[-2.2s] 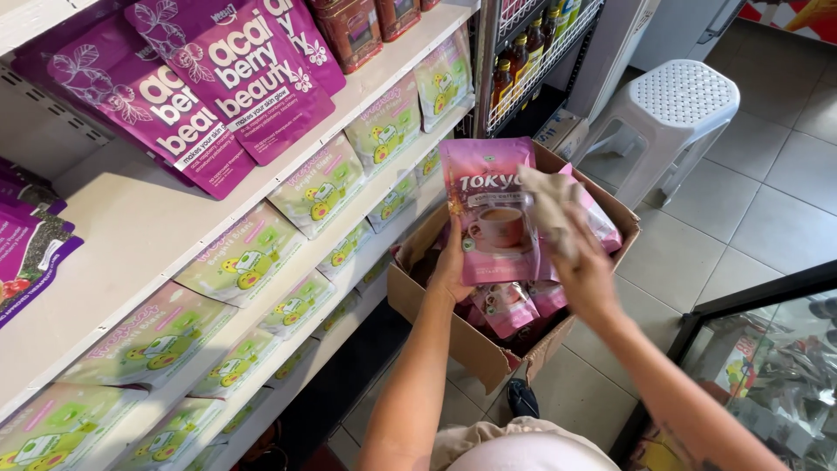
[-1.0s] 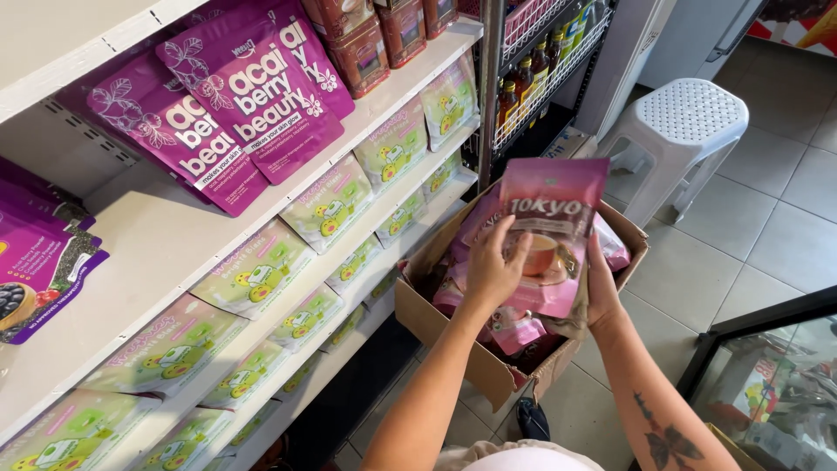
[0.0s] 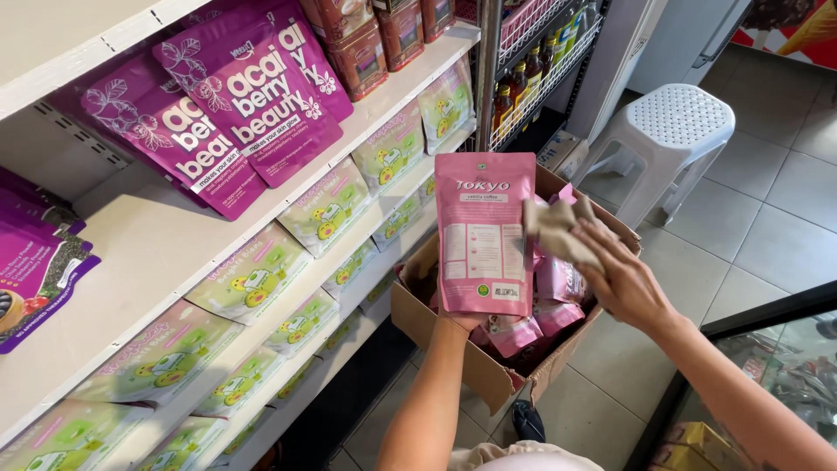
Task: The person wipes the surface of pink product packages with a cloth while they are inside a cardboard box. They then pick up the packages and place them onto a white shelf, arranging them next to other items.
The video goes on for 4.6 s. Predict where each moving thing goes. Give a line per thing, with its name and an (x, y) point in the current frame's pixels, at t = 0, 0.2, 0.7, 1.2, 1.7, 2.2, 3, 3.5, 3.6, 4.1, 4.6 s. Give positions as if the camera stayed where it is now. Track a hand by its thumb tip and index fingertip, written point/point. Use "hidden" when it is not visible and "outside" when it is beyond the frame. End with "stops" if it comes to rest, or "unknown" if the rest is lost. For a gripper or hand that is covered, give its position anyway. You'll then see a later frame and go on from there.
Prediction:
pink Tokyo coffee pouch: (485, 233) (488, 233) (516, 254) (476, 228) (508, 236) (480, 229) (490, 230) (507, 245) (501, 238) (479, 219) (529, 200)
beige wiping cloth: (560, 229) (500, 252) (513, 181) (468, 248) (498, 260) (487, 303) (483, 251) (507, 182) (513, 193) (497, 256) (561, 251)
left hand: (448, 252)/(478, 239) (440, 251)/(487, 238) (469, 251)/(510, 237) (439, 253)/(480, 242) (463, 253)/(496, 241) (449, 242)/(481, 230) (454, 260)/(486, 241) (479, 262)/(497, 256) (471, 261)/(493, 251) (454, 233)/(493, 237) (509, 210)/(489, 191)
right hand: (570, 273)/(564, 239) (511, 287)/(508, 257) (491, 184)/(495, 168) (466, 280)/(473, 244) (452, 271)/(470, 239) (508, 347)/(484, 306) (450, 285)/(449, 249) (507, 191)/(511, 179) (510, 201)/(515, 188) (504, 271)/(512, 256) (542, 226)/(533, 218)

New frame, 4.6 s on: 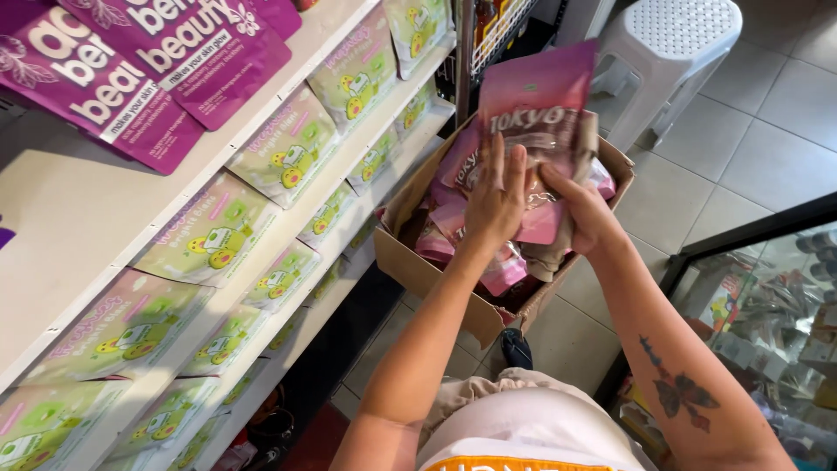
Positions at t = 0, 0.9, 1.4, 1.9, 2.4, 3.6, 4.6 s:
pink Tokyo coffee pouch: (536, 137) (499, 174) (549, 200) (513, 170) (497, 162) (563, 162) (484, 155)
beige wiping cloth: (572, 196) (521, 190) (557, 88) (518, 208) (579, 225) (581, 273) (485, 217)
left hand: (514, 151)/(490, 129) (462, 180)/(493, 188) (514, 188)/(514, 179) (477, 171)/(508, 180) (450, 159)/(492, 159) (521, 159)/(539, 157) (497, 235)/(506, 203)
right hand: (551, 168)/(539, 159) (510, 220)/(527, 177) (549, 98)/(559, 82) (477, 225)/(488, 186) (589, 264)/(576, 221) (591, 190)/(562, 184) (488, 278)/(460, 238)

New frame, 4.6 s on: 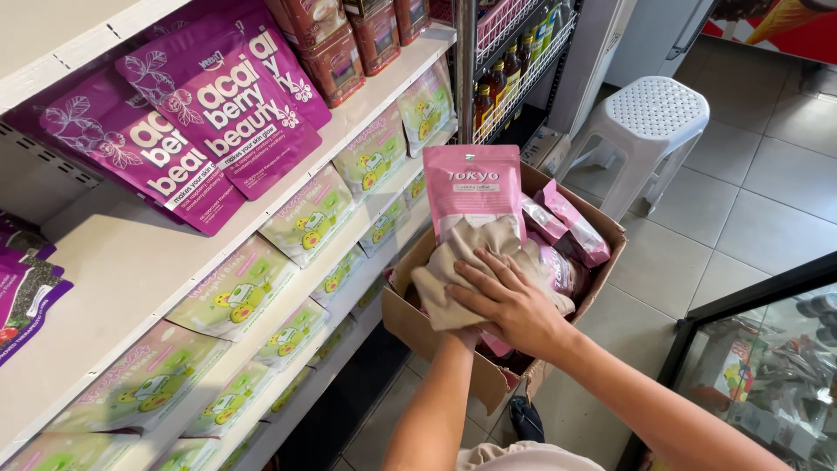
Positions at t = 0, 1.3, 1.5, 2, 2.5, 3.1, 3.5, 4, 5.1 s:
pink Tokyo coffee pouch: (475, 216) (519, 240) (501, 233) (487, 218) (479, 219) (521, 252) (487, 215) (514, 219) (527, 247)
beige wiping cloth: (473, 268) (529, 164) (515, 187) (484, 270) (576, 235) (513, 168) (510, 280) (530, 314) (529, 181)
left hand: (489, 288)/(496, 258) (471, 248)/(505, 249) (453, 246)/(498, 237) (437, 242)/(487, 231) (430, 233)/(475, 218) (472, 245)/(517, 240) (486, 226)/(476, 215) (472, 218)/(447, 214) (488, 240)/(516, 247)
right hand: (478, 324)/(451, 286) (512, 174)/(522, 152) (509, 206)/(523, 185) (494, 318)/(469, 285) (590, 267)/(582, 224) (519, 178)/(521, 166) (511, 230)/(493, 250) (545, 251)/(517, 252) (522, 184)/(523, 175)

